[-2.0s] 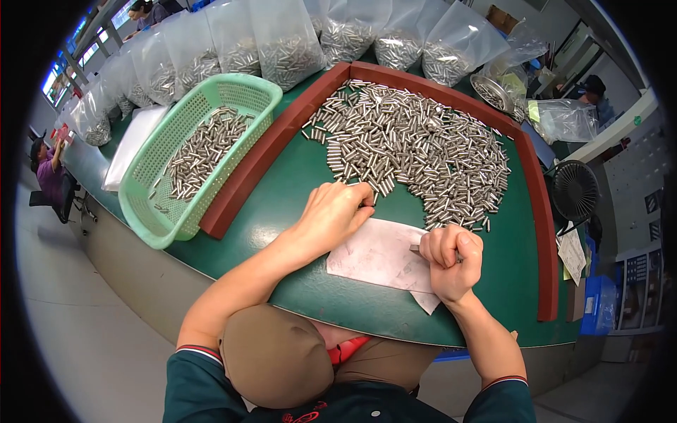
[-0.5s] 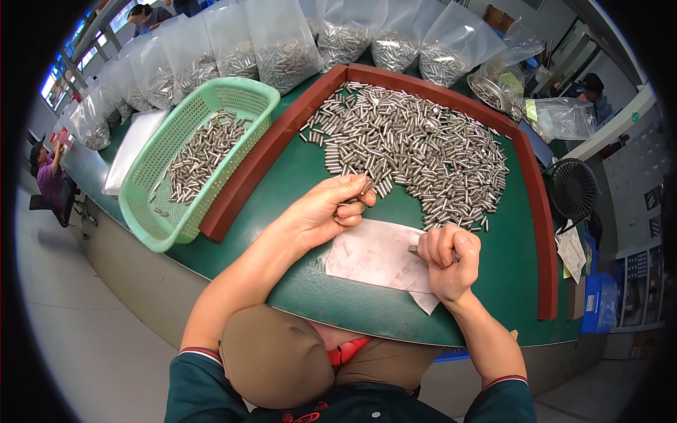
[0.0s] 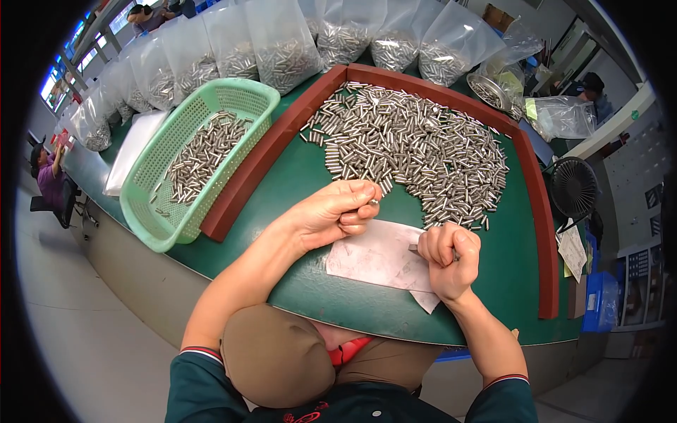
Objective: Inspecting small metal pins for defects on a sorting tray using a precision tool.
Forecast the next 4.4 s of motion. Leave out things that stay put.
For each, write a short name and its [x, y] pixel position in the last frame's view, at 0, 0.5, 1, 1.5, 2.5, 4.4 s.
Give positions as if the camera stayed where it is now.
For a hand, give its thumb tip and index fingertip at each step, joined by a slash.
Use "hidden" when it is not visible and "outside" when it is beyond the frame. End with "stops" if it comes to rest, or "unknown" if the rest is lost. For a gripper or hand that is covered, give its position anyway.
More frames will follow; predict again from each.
small steel pin: [373, 202] [375, 211] [391, 228] [391, 240] [394, 247] [393, 248]
left hand: [372, 187]/[370, 201] [376, 196]/[367, 212] [392, 217]/[388, 221] [387, 248]/[379, 237] stops

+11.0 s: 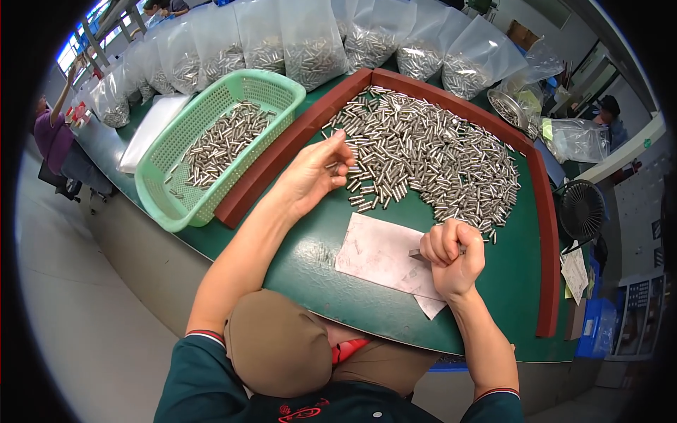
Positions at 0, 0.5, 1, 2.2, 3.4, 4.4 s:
small steel pin: hidden hidden hidden [397, 216] [394, 246] [394, 246]
left hand: [341, 137]/[346, 155] [348, 173]/[340, 176] [346, 176]/[343, 174] [390, 217]/[389, 217] [385, 246]/[381, 241] [386, 246]/[381, 243]

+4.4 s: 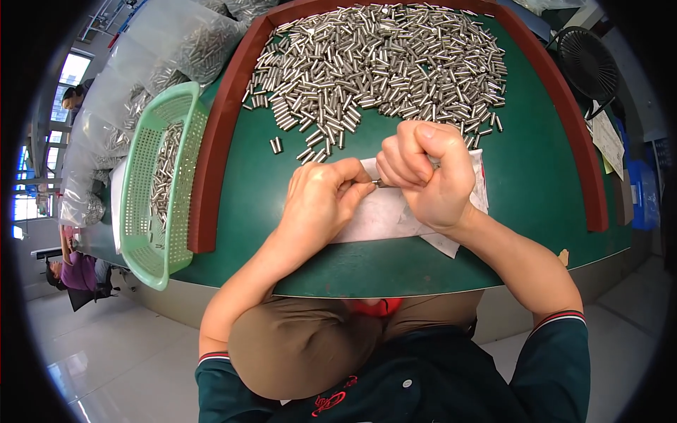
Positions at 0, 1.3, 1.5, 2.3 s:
small steel pin: [374, 182] [342, 154] [336, 150] hidden
left hand: [365, 187]/[357, 185] [329, 153]/[342, 152] [320, 140]/[343, 150] [267, 150]/[274, 137]

